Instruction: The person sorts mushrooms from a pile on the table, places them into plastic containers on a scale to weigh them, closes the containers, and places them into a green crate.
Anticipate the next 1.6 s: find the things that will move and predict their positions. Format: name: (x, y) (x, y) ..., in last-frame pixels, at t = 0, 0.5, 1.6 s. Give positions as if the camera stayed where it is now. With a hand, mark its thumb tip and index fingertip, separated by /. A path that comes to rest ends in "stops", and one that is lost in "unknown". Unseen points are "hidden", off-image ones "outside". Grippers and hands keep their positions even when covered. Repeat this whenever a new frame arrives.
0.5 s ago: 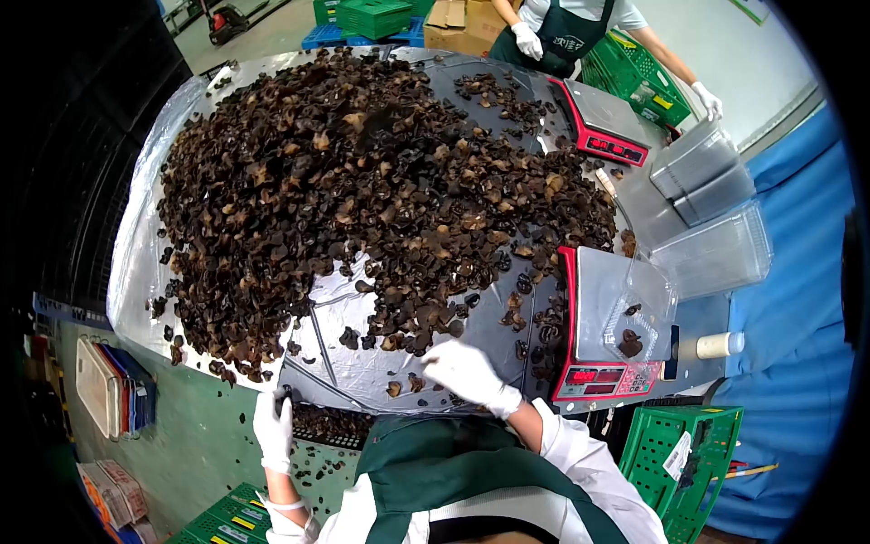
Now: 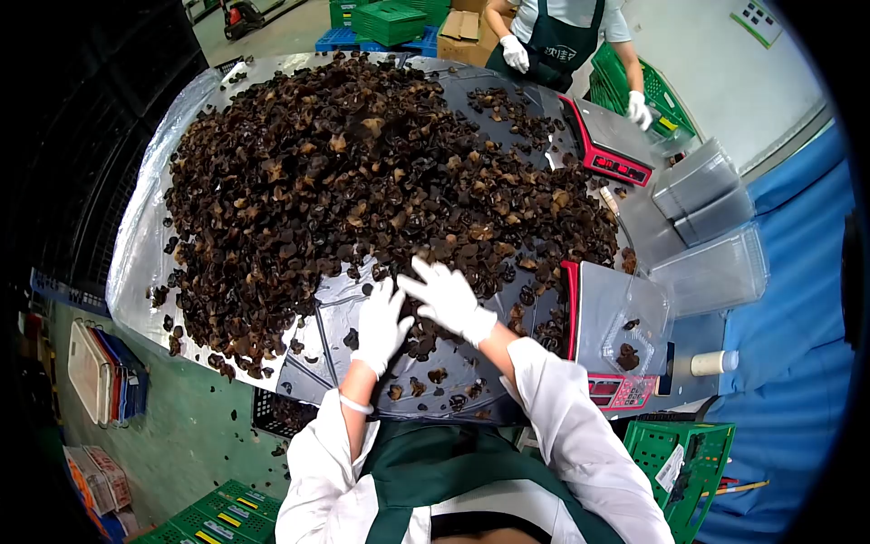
small bunch of dark mushrooms: (419, 337) (430, 363) (424, 388)
left hand: (407, 321)/(398, 293) (416, 378)/(410, 345) (412, 408)/(414, 380)
right hand: (424, 309)/(405, 277) (464, 353)/(461, 320) (440, 384)/(432, 351)

